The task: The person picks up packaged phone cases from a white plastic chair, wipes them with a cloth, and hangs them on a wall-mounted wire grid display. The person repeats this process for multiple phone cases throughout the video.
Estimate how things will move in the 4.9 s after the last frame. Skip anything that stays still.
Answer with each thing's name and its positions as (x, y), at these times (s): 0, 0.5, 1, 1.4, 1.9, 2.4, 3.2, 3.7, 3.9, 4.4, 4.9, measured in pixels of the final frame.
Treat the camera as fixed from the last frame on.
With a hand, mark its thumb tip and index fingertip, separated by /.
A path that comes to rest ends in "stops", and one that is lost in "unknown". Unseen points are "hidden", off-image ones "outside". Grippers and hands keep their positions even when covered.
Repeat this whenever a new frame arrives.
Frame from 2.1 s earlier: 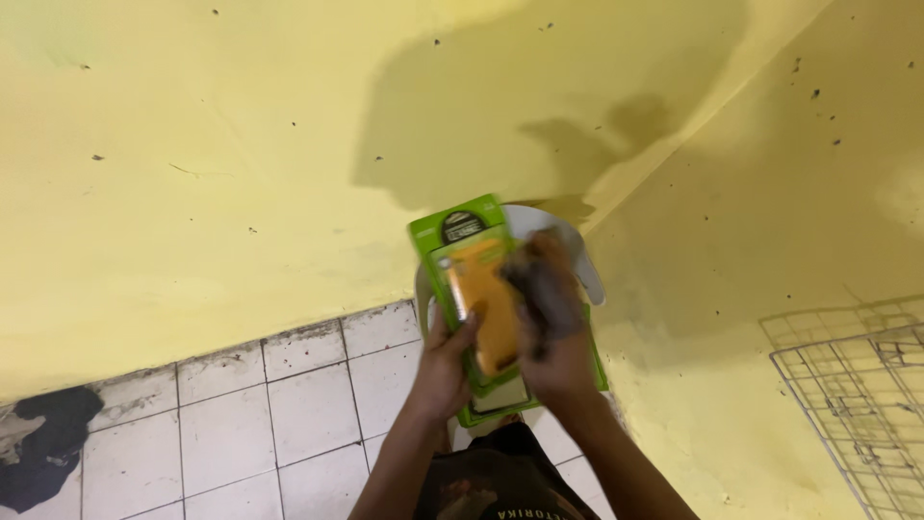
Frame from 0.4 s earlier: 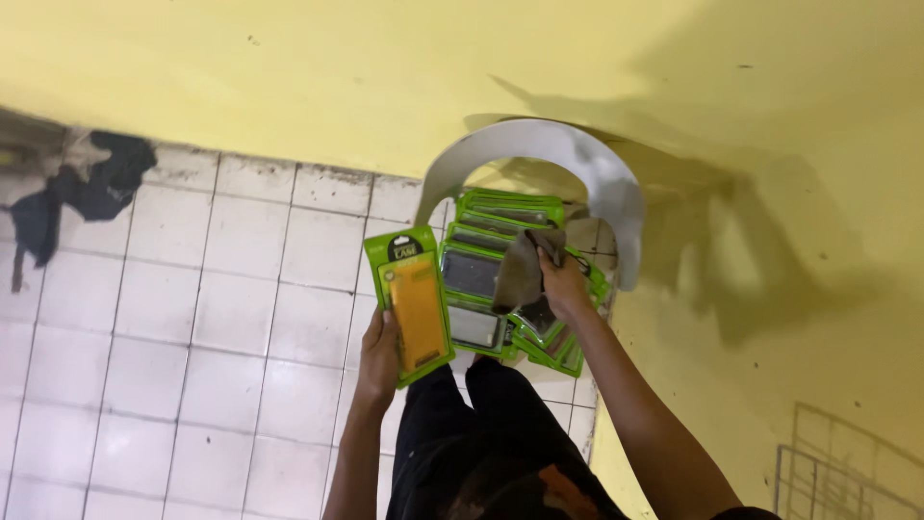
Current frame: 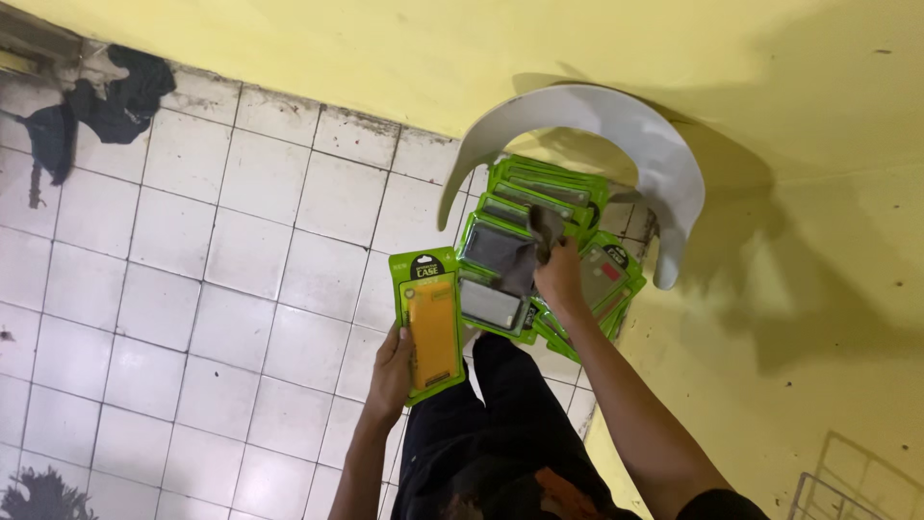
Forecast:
orange phone case in green package: (429, 326) (383, 347) (120, 403) outside outside outside hidden hidden hidden hidden hidden
left hand: (405, 328)/(419, 315) (366, 345)/(387, 326) (194, 356)/(219, 324) outside outside outside unknown
right hand: (537, 248)/(552, 239) (483, 293)/(503, 251) (224, 342)/(227, 318) (21, 358)/(17, 338) outside outside outside outside outside outside (70, 487)/(94, 462)

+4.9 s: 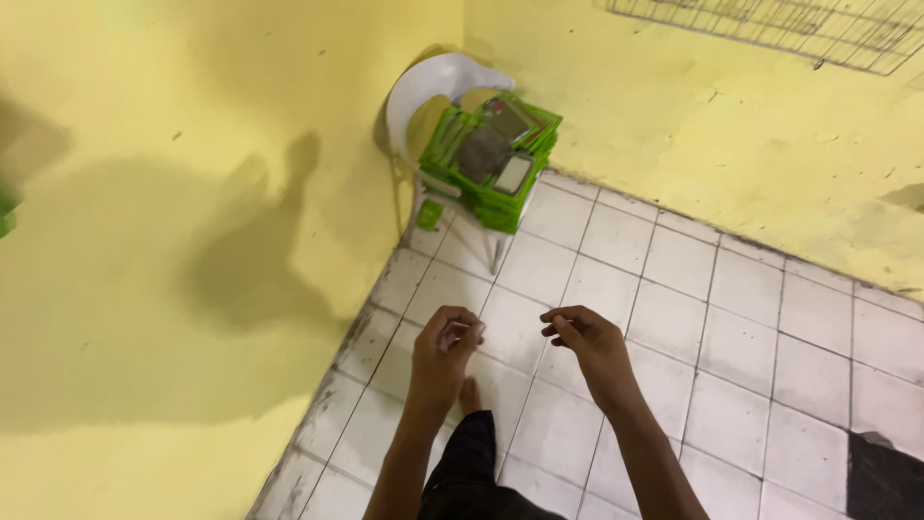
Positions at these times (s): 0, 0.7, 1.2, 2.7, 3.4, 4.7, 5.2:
gray-brown wiping cloth: (484, 152) (484, 152) (459, 168) (531, 109) (495, 40) (473, 64) outside
clear black-edged phone case in green package: (513, 175) (513, 175) (513, 175) (488, 182) (504, 106) (482, 105) (492, 90)
left hand: (482, 329)/(477, 322) (474, 122)/(470, 120) (451, 152)/(428, 144) (500, 188)/(484, 173) (518, 115)/(478, 105) (468, 99)/(466, 97) (465, 82)/(457, 67)
right hand: (557, 320)/(545, 318) (554, 102)/(549, 109) (460, 123)/(455, 114) (532, 70)/(522, 87) (523, 64)/(514, 49) (498, 4)/(473, 29) (469, 36)/(426, 10)

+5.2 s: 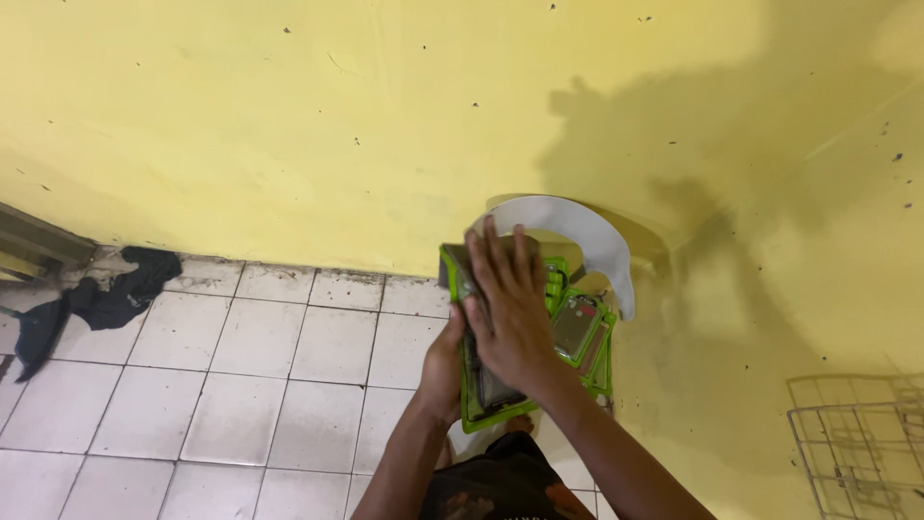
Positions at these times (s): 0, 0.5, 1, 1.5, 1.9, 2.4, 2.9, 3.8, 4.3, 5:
gray-brown wiping cloth: (491, 282) (465, 338) (557, 307) (524, 325) (528, 329) (537, 326) stops
clear black-edged phone case in green package: (485, 344) (454, 319) (484, 354) (477, 362) (450, 381) (310, 397) (91, 409) outside outside outside
left hand: (453, 307)/(492, 290) (417, 299)/(451, 299) (449, 335)/(485, 330) (443, 350)/(475, 345) (414, 369)/(453, 359) (254, 400)/(297, 378) (40, 447)/(51, 448) outside outside outside
right hand: (460, 294)/(470, 228) (480, 404)/(459, 356) (565, 317)/(566, 310) (536, 359)/(521, 324) (488, 369)/(493, 336) (326, 370)/(327, 393) (108, 377)/(123, 399) outside outside outside

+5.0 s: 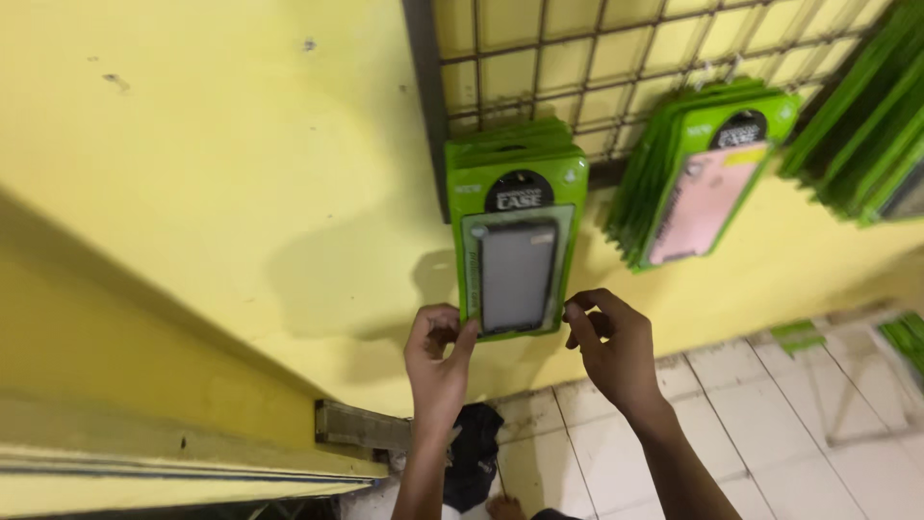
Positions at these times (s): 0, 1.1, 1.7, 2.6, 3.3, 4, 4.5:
left hand: (472, 324)/(461, 320) outside outside outside outside outside outside
right hand: (572, 310)/(569, 312) outside outside outside outside outside outside

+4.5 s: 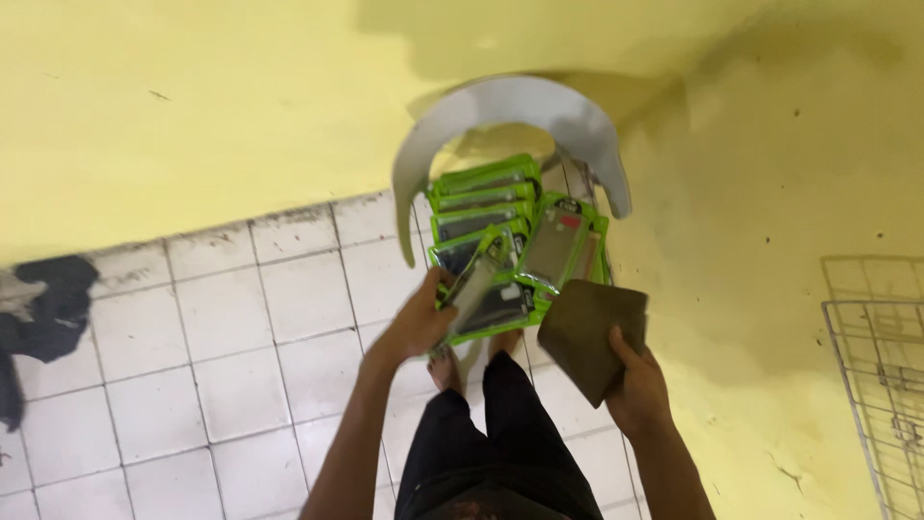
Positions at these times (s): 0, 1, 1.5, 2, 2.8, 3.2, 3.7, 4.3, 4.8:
gray-brown wiping cloth: (592, 335) (523, 335) (539, 299) (363, 391) (547, 308) (491, 233) (480, 253) (513, 263) (513, 263)
dark gray phone case in green package: (476, 282) (385, 269) (445, 322) (378, 295) (440, 301) (455, 302) (440, 327) (370, 390) outside
left hand: (454, 310)/(452, 282) (332, 290)/(341, 247) (405, 335)/(432, 286) (344, 326)/(382, 281) (442, 311)/(427, 297) (457, 308)/(440, 300) (442, 331)/(420, 323) (361, 394)/(351, 383) outside
right hand: (619, 331)/(610, 319) (542, 319)/(563, 281) (558, 289)/(540, 252) (383, 408)/(340, 355) (546, 298)/(548, 287) (509, 248)/(483, 222) (511, 296)/(474, 262) (421, 344)/(419, 337) (156, 510)/(210, 496)

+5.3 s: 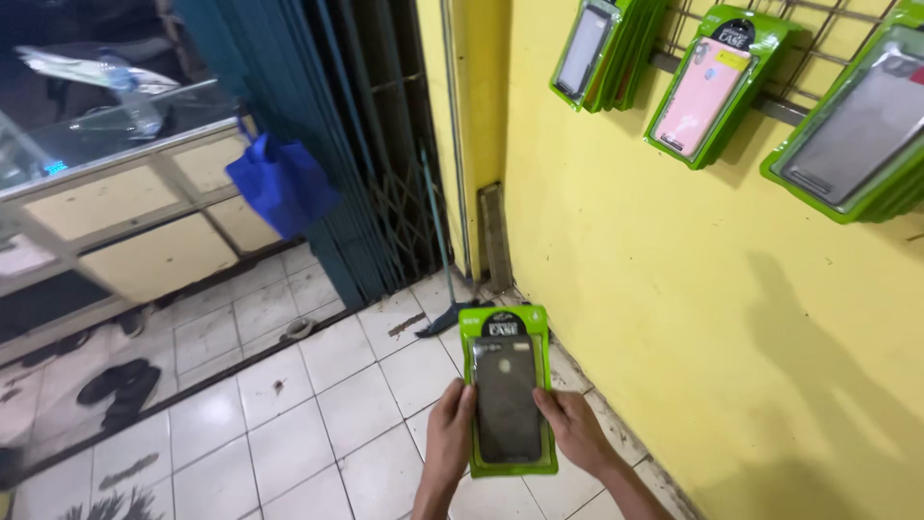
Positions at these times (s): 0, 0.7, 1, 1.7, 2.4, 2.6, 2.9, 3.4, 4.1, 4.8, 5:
dark gray phone case in green package: (508, 391) (610, 79) outside outside outside hidden hidden hidden hidden hidden hidden
left hand: (471, 392)/(477, 406) (571, 75)/(561, 92) outside outside (599, 63)/(606, 88) (602, 240)/(603, 262) (616, 396)/(613, 417) outside outside outside outside
right hand: (536, 390)/(543, 423) (637, 113)/(642, 146) outside outside (685, 181)/(665, 188) (652, 361)/(626, 352) outside outside outside outside outside

